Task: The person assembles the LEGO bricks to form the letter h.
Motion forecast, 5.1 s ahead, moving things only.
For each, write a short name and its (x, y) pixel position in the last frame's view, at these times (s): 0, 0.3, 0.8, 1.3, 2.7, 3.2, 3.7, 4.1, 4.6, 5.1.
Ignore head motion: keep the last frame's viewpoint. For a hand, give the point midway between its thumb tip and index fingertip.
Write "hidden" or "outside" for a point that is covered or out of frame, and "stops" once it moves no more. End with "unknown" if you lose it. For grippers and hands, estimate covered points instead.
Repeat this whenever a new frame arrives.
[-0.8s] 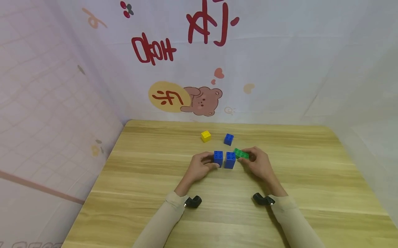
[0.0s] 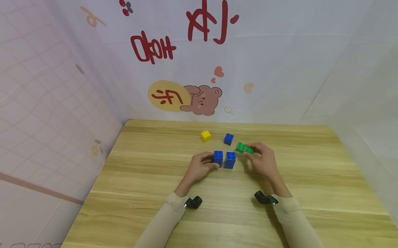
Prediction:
flat green LEGO plate: (244, 148) (243, 147) (239, 144) (233, 145) (224, 149) stops
left hand: (218, 162) (218, 162) (220, 160) (220, 160) (220, 159) (220, 159) (219, 159) (220, 159) (221, 153) (221, 153)
right hand: (246, 151) (245, 149) (241, 146) (233, 147) (224, 150) (223, 151) (224, 151) (224, 151) (223, 152) (226, 149)

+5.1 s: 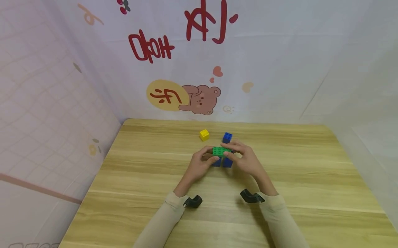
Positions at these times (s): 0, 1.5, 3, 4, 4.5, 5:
right hand: (224, 150) (224, 150) (221, 151) (222, 151) (229, 147) (238, 144)

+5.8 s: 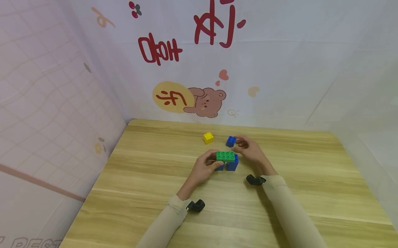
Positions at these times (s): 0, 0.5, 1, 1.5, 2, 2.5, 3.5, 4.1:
small blue LEGO brick: (231, 141) (231, 141) (232, 145) (233, 148) (235, 148) (238, 147) (233, 144) (229, 145)

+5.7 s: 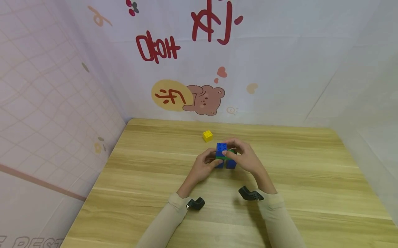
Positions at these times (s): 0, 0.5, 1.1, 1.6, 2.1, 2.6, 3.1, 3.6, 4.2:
right hand: (223, 149) (224, 148) (222, 146) (222, 146) (222, 145) (223, 146) (229, 144) (228, 154) (228, 155)

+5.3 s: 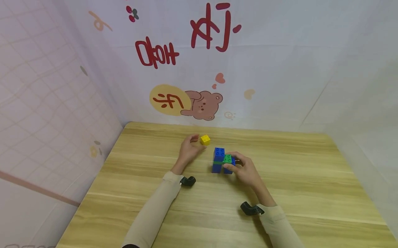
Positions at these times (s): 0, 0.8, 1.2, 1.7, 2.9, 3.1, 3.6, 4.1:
small yellow LEGO brick: (205, 141) (203, 140) (205, 144) (207, 150) (212, 140) (216, 143) (222, 146) (222, 148)
left hand: (202, 141) (203, 141) (205, 144) (208, 150) (212, 140) (215, 143) (221, 146) (221, 148)

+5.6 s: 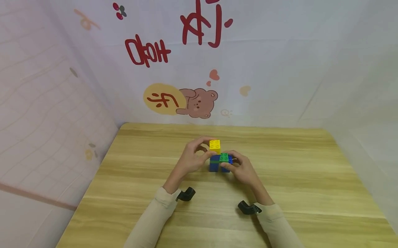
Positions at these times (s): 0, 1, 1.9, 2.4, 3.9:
small blue LEGO brick: (215, 158) (215, 158) (215, 158) (215, 159) (212, 149)
small yellow LEGO brick: (215, 146) (216, 147) (216, 148) (216, 148) (213, 138)
left hand: (217, 147) (216, 151) (215, 157) (214, 161) (211, 160)

